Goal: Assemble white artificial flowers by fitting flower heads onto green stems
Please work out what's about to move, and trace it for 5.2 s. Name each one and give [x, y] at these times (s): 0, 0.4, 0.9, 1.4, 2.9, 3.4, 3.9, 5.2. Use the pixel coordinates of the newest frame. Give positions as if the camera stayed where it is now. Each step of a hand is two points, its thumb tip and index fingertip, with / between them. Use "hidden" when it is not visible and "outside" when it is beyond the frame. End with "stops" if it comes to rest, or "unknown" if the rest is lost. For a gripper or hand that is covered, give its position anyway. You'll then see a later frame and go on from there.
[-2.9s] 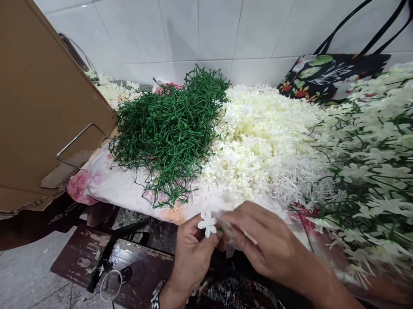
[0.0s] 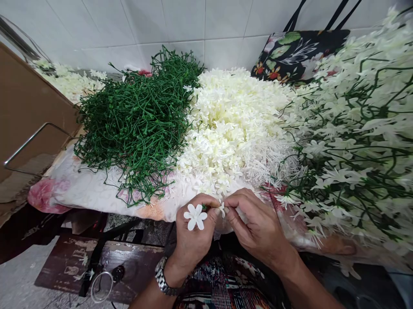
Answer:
green stem with white flower: [196, 215] [199, 220] [194, 217] [192, 217] [208, 214] [201, 214] [214, 217] [201, 219]
left hand: [217, 206]/[221, 210] [215, 205]/[221, 208] [217, 209]/[221, 210] [212, 207]/[216, 209] [210, 213]/[214, 223] [211, 212]/[220, 218] [211, 215]/[221, 226] [214, 213]/[222, 218]
right hand: [229, 205]/[223, 212] [229, 206]/[224, 212] [226, 208]/[221, 208] [230, 208]/[229, 212] [224, 205]/[219, 216] [235, 213]/[228, 210] [231, 211]/[224, 218] [232, 213]/[227, 218]

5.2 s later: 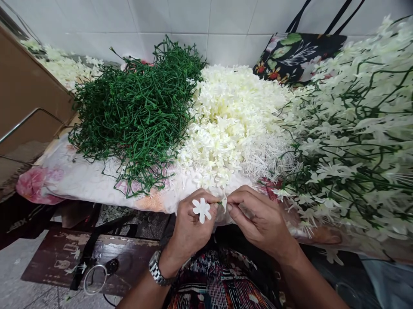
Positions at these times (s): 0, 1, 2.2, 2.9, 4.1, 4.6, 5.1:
green stem with white flower: [202, 209] [214, 210] [197, 228] [204, 228] [264, 219] hidden hidden
white flower head: [225, 203] [223, 207] [223, 214] [225, 210] [298, 183] hidden hidden
left hand: [214, 203]/[222, 209] [215, 207]/[222, 218] [217, 210]/[223, 216] [215, 208]/[226, 212] [218, 208]/[225, 176] [203, 174]/[209, 170] [205, 176]/[213, 182]
right hand: [232, 203]/[227, 208] [230, 204]/[224, 211] [233, 217]/[232, 217] [235, 207]/[231, 212] [283, 191]/[283, 194] unknown

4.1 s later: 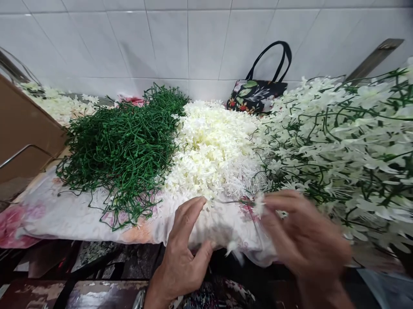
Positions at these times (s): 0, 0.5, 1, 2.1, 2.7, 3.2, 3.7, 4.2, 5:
white flower head: hidden hidden hidden [177, 225] [182, 220] [169, 217] [171, 212] [179, 212] [196, 212]
left hand: [202, 233]/[204, 202] [188, 200]/[194, 195] [189, 202]/[197, 207] [170, 224]/[179, 227] [172, 218]/[183, 220] [162, 216]/[169, 215] [165, 212]/[168, 211] [176, 213]/[173, 216] [193, 211]/[196, 219]

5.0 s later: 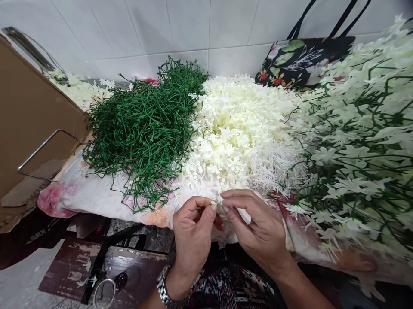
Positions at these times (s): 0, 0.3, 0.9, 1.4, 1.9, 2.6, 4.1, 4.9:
white flower head: [218, 204] [218, 205] [222, 216] [222, 218] [236, 204] [233, 206] [236, 243] [238, 243]
green plastic stem: hidden hidden hidden hidden hidden [198, 196] [232, 230] [228, 238]
left hand: [215, 203]/[217, 211] [216, 205]/[219, 210] [224, 213]/[221, 217] [215, 216]/[223, 223] [165, 187]/[172, 188] [186, 217]/[202, 210] [244, 227]/[234, 232] [227, 235]/[227, 239]
right hand: [228, 205]/[222, 207] [228, 208]/[220, 210] [230, 217]/[223, 223] [225, 215]/[220, 218] [237, 202]/[234, 206] [238, 206]/[236, 211] [241, 237]/[235, 245] [242, 240]/[236, 245]

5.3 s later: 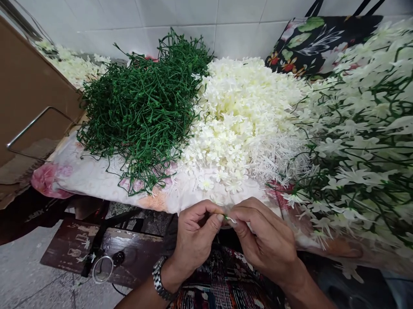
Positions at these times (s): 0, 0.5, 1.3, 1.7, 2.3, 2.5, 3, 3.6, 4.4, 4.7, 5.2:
white flower head: [231, 220] [226, 218] [226, 215] [209, 207] [209, 219] [202, 218] [208, 190] [231, 192] [205, 194] [209, 195] [220, 203]
green plastic stem: [225, 217] [221, 215] [221, 219] [221, 221] hidden hidden hidden [224, 190] [199, 195] [203, 196] hidden
thin white stamen: hidden hidden hidden hidden hidden hidden hidden [255, 179] [250, 190] [249, 191] [248, 194]
left hand: [223, 213]/[226, 219] [222, 212]/[222, 217] [223, 211]/[225, 219] [210, 206]/[203, 207] [231, 226]/[231, 231] [229, 217]/[225, 228] [218, 185]/[227, 186] [210, 190]/[223, 192] [204, 195]/[210, 194] [204, 198]/[218, 187] [202, 205]/[226, 191]
right hand: [234, 218]/[229, 223] [229, 217]/[221, 216] [231, 214]/[226, 216] [247, 218]/[242, 200] [234, 235]/[214, 228] [239, 221]/[223, 209] [272, 170]/[266, 180] [263, 178]/[252, 185] [254, 191]/[243, 195] [253, 196]/[245, 205] [253, 201]/[249, 210]

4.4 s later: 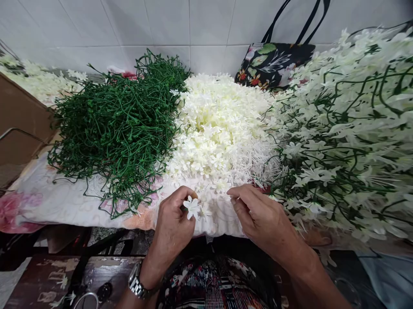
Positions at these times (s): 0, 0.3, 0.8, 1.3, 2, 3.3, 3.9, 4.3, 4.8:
white flower head: [192, 207] [196, 207] [207, 214] [200, 216] [207, 223] [186, 228] [213, 264] [188, 246] [188, 237]
green plastic stem: [186, 209] [191, 209] hidden hidden [200, 221] hidden [211, 241] [194, 226] [201, 223]
white flower head: hidden hidden hidden hidden hidden [213, 213] [217, 218] [218, 220] [218, 223]
thin white stamen: [234, 197] [233, 199] [232, 202] [231, 204] [213, 212] hidden hidden hidden hidden
left hand: [192, 209]/[196, 207] [192, 212]/[204, 198] [190, 219]/[212, 202] [189, 213]/[207, 202] [189, 223]/[207, 219] [203, 215]/[206, 223] [205, 230]/[221, 226] [210, 222]/[216, 222] [215, 222]/[218, 228]
right hand: [237, 198]/[228, 203] [237, 203]/[231, 212] [238, 208]/[236, 216] [236, 207]/[229, 206] [221, 212]/[216, 223] [232, 219]/[226, 227] [227, 216]/[223, 227] [228, 219]/[223, 229] [223, 221]/[218, 230]

